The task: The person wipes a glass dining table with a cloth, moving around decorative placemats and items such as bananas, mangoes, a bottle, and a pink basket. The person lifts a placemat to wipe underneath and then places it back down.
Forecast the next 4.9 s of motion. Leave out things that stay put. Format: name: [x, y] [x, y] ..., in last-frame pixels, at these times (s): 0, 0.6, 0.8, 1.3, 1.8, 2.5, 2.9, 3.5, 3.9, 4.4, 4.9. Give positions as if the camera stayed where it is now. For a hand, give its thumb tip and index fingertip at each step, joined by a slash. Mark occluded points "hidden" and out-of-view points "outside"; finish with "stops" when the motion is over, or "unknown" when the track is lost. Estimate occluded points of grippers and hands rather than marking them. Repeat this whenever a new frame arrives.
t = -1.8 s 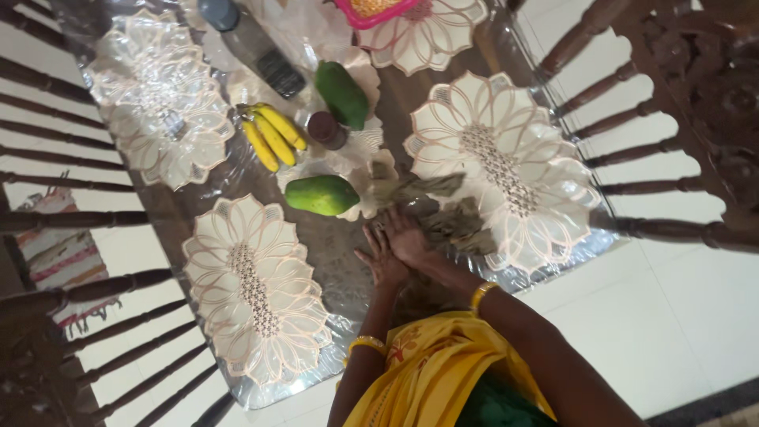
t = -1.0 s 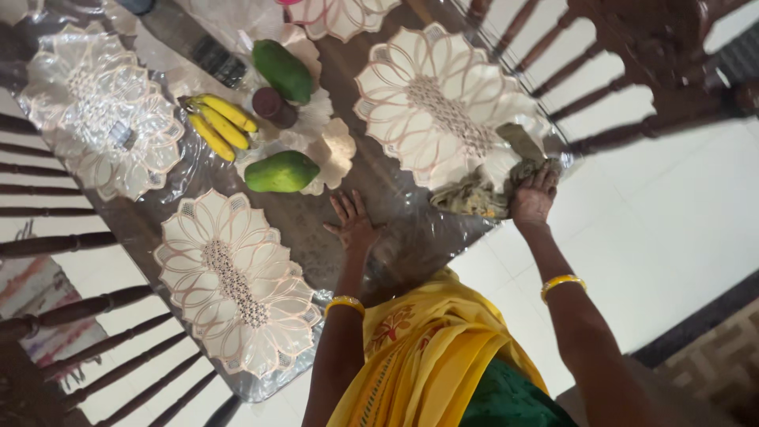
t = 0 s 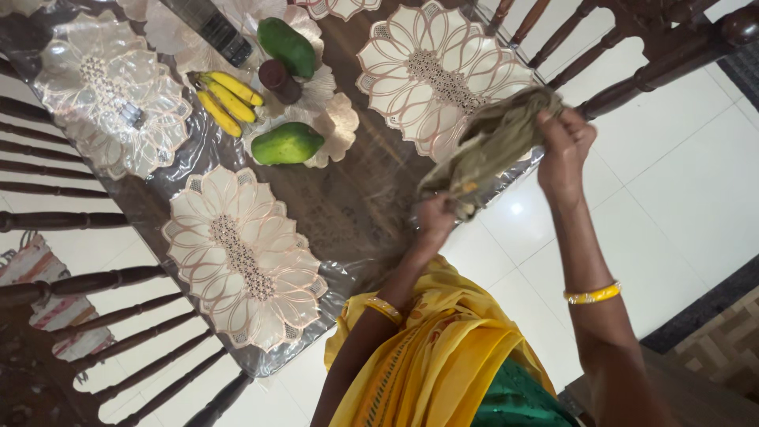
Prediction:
olive green cleaning cloth: [492, 145] [473, 155] [475, 156] [485, 133] [485, 141] [480, 157] [482, 167] [529, 146] [658, 140] [537, 191] [517, 284]
clear plastic table cover: [338, 178] [338, 178] [338, 178] [338, 178] [338, 178] [338, 178] [338, 178] [338, 178] [340, 174] [345, 184] [360, 206]
left hand: [457, 199]/[459, 194] [442, 221]/[448, 215] [447, 215]/[448, 206] [395, 211]/[376, 186] [396, 214]/[365, 186] [394, 218]/[372, 189] [373, 243]/[366, 232] [381, 266]/[385, 261] [376, 265]/[369, 263] [363, 277]/[368, 267] [378, 301]/[380, 296]
right hand: [544, 120]/[535, 120] [456, 230]/[451, 195] [455, 212]/[453, 198] [442, 165]/[459, 141] [520, 117]/[520, 116] [425, 193]/[422, 187] [436, 216]/[426, 204] [562, 162]/[573, 160] [692, 112]/[704, 92] [553, 151]/[549, 147] [503, 258]/[509, 261]

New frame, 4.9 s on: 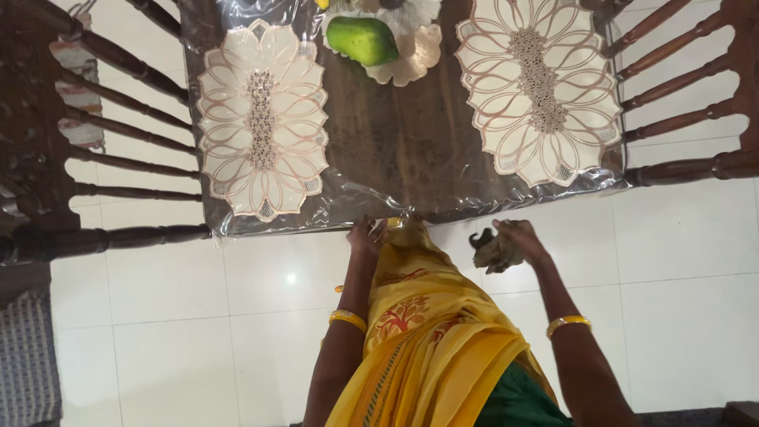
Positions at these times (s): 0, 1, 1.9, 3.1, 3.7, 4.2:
olive green cleaning cloth: [495, 250] [514, 191] outside outside outside [463, 50]
clear plastic table cover: [397, 113] [384, 109] outside outside outside [390, 1]
left hand: [366, 215]/[368, 216] [335, 184]/[338, 178] outside [333, 25]/[326, 15] [374, 50]/[346, 15] [389, 56]/[377, 11]
right hand: [494, 220]/[496, 230] [546, 163]/[551, 155] outside outside outside [404, 25]/[399, 3]

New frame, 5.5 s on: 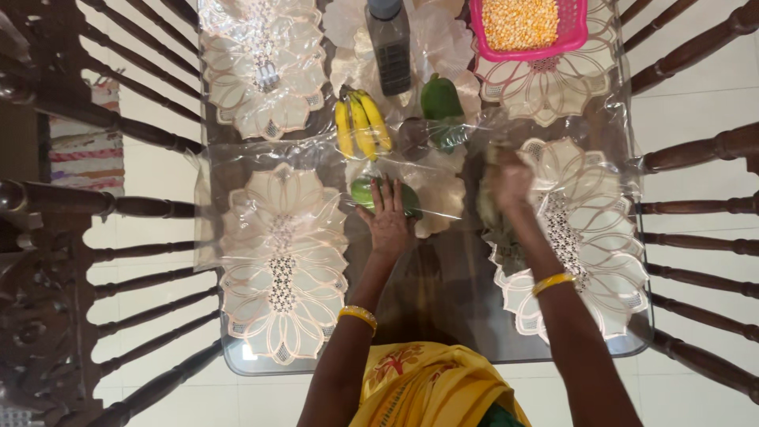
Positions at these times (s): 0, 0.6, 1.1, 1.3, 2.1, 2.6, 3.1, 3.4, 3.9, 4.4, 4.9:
olive green cleaning cloth: [496, 208] [448, 182] [505, 222] [499, 232] [500, 194] [484, 207] stops
bunch of yellow bananas: [361, 123] [361, 123] [361, 123] [361, 123] [358, 114] [351, 115] [351, 115] [351, 115] [351, 115] [357, 113] [330, 7]
grey water bottle: [390, 47] [390, 47] [390, 47] [390, 47] [390, 47] [390, 47] [367, 25] outside outside outside outside
left hand: [417, 220]/[395, 179] [416, 214]/[396, 175] [408, 218]/[387, 181] [380, 191]/[365, 159] [363, 137]/[359, 118] [375, 180]/[368, 156] [322, 179]/[292, 160] [323, 184]/[298, 168] [324, 181]/[299, 162] [324, 178]/[299, 158] [319, 168]/[295, 154]
right hand: [497, 160]/[495, 150] [447, 183]/[441, 164] [520, 192]/[525, 182] [491, 203]/[501, 194] [437, 168]/[440, 156] [409, 91]/[414, 85] outside outside outside [340, 77]/[340, 75] [348, 23]/[349, 24]

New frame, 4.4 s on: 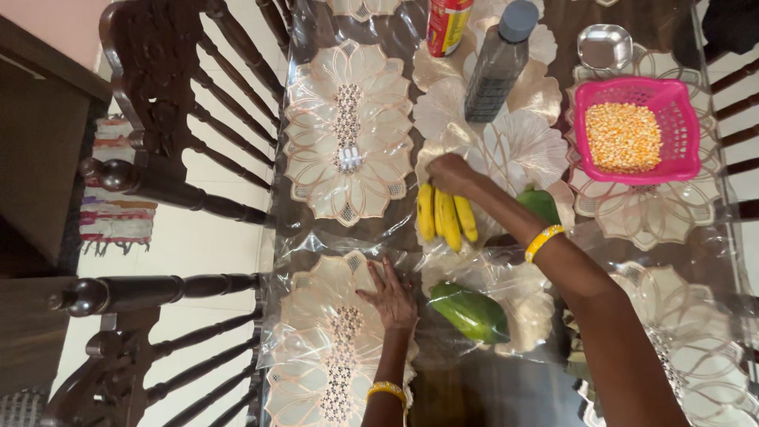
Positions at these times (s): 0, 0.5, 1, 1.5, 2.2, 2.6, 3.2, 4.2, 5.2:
bunch of yellow bananas: [445, 213] [428, 106] stops
dark green papaya: [538, 210] [538, 210] [531, 221] [541, 97] [551, 103] [551, 103] [551, 103] [551, 103] [545, 72]
yellowish green papaya: [468, 312] [468, 312] [468, 312] [468, 312] [468, 312] [468, 312] [468, 312] [478, 178] [481, 175]
small maroon jar: [503, 248] [503, 248] [503, 248] [503, 248] [495, 181] [516, 116] [506, 127] stops
left hand: [408, 283]/[385, 259] [405, 273]/[382, 254] [406, 276]/[380, 254] [407, 277]/[382, 256] [404, 276]/[380, 254] [407, 276]/[386, 254] [409, 303]/[408, 295] [432, 232]/[405, 210] [436, 226]/[406, 203]
right hand: [438, 180]/[437, 177] [462, 136]/[461, 135] [515, 214]/[538, 194] [523, 114]/[557, 81] [498, 195]/[524, 189] [498, 138]/[520, 112] [474, 309]/[469, 282] [473, 162]/[492, 174] [540, 87]/[572, 68]

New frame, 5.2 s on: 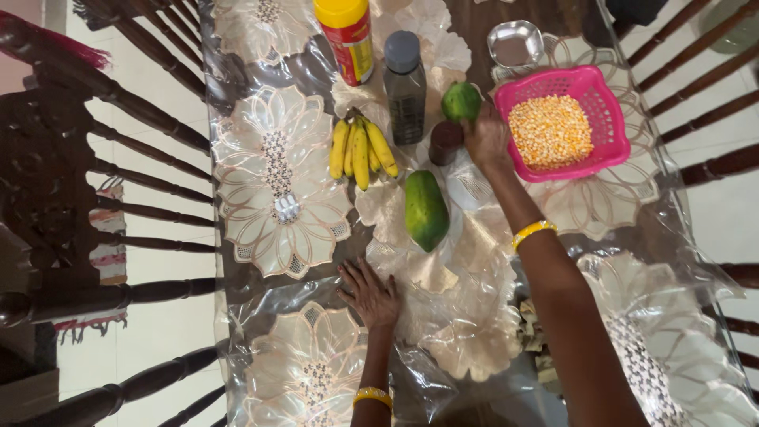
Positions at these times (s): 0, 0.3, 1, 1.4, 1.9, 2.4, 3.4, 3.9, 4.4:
dark green papaya: [464, 104] [465, 102] [472, 148] [518, 238] [502, 358] [476, 391] [461, 345] [499, 306] [499, 188]
left hand: [391, 276]/[356, 259] [392, 272]/[356, 255] [391, 271]/[355, 255] [380, 273]/[361, 258] [473, 378]/[473, 338] [480, 397]/[444, 359] [468, 362]/[430, 325] [492, 324]/[458, 281] [415, 296]/[385, 272]
right hand: [461, 120]/[486, 98] [472, 121]/[487, 87] [459, 165]/[499, 122] [526, 235]/[521, 228] [525, 376]/[507, 341] outside/[519, 419] [528, 259]/[528, 257] [525, 293]/[502, 282] [511, 177]/[508, 171]

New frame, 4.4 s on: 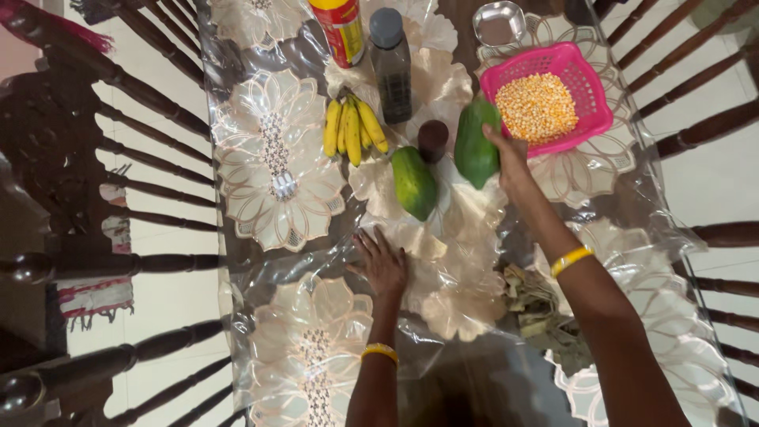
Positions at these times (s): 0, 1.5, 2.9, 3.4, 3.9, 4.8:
olive green cleaning cloth: [542, 316] [515, 284] [548, 345] stops
clear plastic table cover: [451, 279] [451, 279] [445, 285] [445, 278] [426, 234] [435, 220]
dark green papaya: [477, 142] [438, 91] stops
left hand: [402, 249]/[374, 228] [373, 273]/[362, 250] [371, 341]/[357, 334] [339, 303]/[315, 275] [262, 234]/[267, 232] [399, 259]/[377, 229]
right hand: [486, 129]/[484, 126] [529, 277]/[525, 264] [519, 222]/[516, 215] [561, 242]/[565, 243] [533, 172]/[542, 175] [488, 146]/[506, 134]

